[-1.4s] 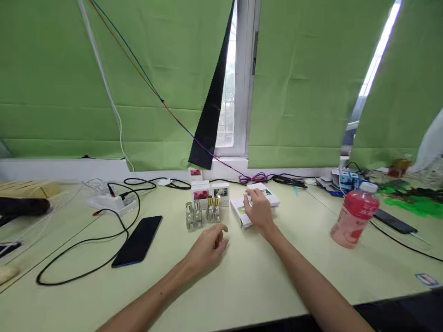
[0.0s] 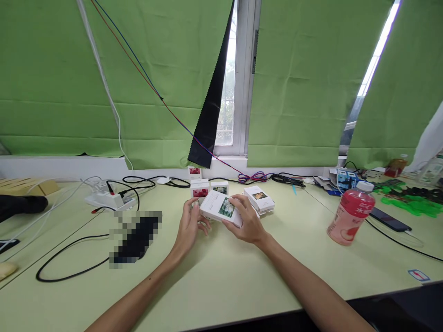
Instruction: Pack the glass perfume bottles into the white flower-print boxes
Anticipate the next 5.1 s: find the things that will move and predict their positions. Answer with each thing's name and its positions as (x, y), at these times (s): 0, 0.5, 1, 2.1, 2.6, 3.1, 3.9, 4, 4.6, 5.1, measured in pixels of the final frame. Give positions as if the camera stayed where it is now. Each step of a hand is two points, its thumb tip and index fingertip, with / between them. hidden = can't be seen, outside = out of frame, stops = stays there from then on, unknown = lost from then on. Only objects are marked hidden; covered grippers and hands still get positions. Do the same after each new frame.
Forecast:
white box with green flower print: (221, 208) (220, 213) (226, 214) (223, 256) (223, 260) (223, 262) (224, 266) (224, 266) (220, 273) (210, 260)
glass perfume bottle with silver cap: (197, 214) (197, 214) (197, 214) (197, 214) (197, 214) (199, 216) (201, 216) (201, 216) (210, 219) (227, 217)
left hand: (200, 203)/(200, 199) (204, 206)/(200, 200) (224, 222)/(216, 206) (229, 236)/(226, 235) (230, 239)/(227, 239) (230, 241)/(230, 234) (231, 244)/(228, 243) (232, 244)/(230, 241) (230, 251)/(228, 247) (221, 243)/(223, 238)
right hand: (225, 221)/(228, 200) (224, 227)/(228, 199) (239, 203)/(243, 190) (214, 200)/(211, 194) (212, 195)/(208, 189) (195, 206)/(195, 205) (203, 205)/(198, 205) (202, 205)/(198, 205) (216, 214)/(209, 215) (227, 216)/(223, 210)

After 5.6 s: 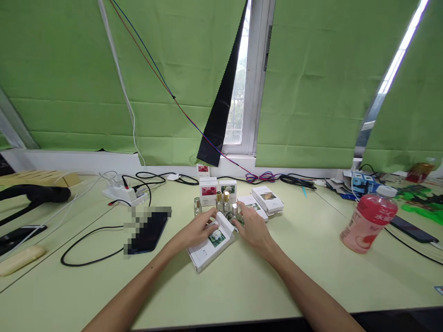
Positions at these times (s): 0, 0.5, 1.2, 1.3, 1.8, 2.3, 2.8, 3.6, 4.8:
white box with green flower print: (212, 242) (214, 242) (216, 241) (216, 241) (218, 237) (221, 232) (221, 231) (225, 228) (225, 228)
left hand: (220, 224)/(221, 222) (221, 225)/(224, 212) (218, 223)/(226, 219) (219, 223)/(225, 219) (227, 230)/(229, 215) (225, 242)/(229, 213) (225, 243)/(229, 214) (230, 238)/(228, 212) (232, 238)/(229, 212)
right hand: (235, 220)/(236, 205) (235, 222)/(235, 205) (235, 222)/(234, 203) (235, 222)/(234, 202) (237, 221)/(235, 203) (240, 218)/(240, 201) (241, 216)/(242, 201) (245, 211)/(249, 201) (242, 212)/(248, 205)

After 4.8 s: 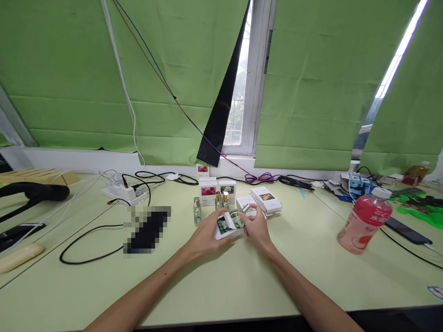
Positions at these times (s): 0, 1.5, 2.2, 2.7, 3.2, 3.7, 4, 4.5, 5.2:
right hand: (240, 212)/(247, 206) (238, 211)/(247, 211) (246, 206)/(249, 212) (244, 206)/(244, 215) stops

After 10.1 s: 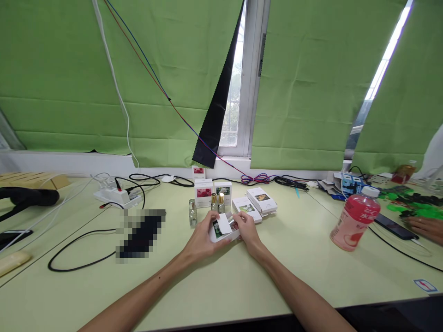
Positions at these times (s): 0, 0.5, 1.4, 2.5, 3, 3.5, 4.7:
right hand: (233, 214)/(237, 222) (233, 216)/(237, 223) (232, 218)/(235, 224) (228, 219)/(233, 226) (229, 219)/(233, 226) (228, 220)/(231, 227) (228, 220)/(230, 229)

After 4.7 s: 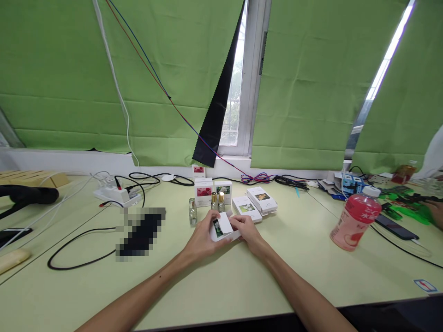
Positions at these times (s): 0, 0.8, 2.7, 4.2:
left hand: (230, 237)/(222, 220) (230, 234)/(220, 218) (212, 211)/(213, 215) (223, 222)/(221, 204)
right hand: (228, 219)/(230, 228) (238, 207)/(236, 213) (235, 207)/(232, 205) (237, 207)/(233, 203)

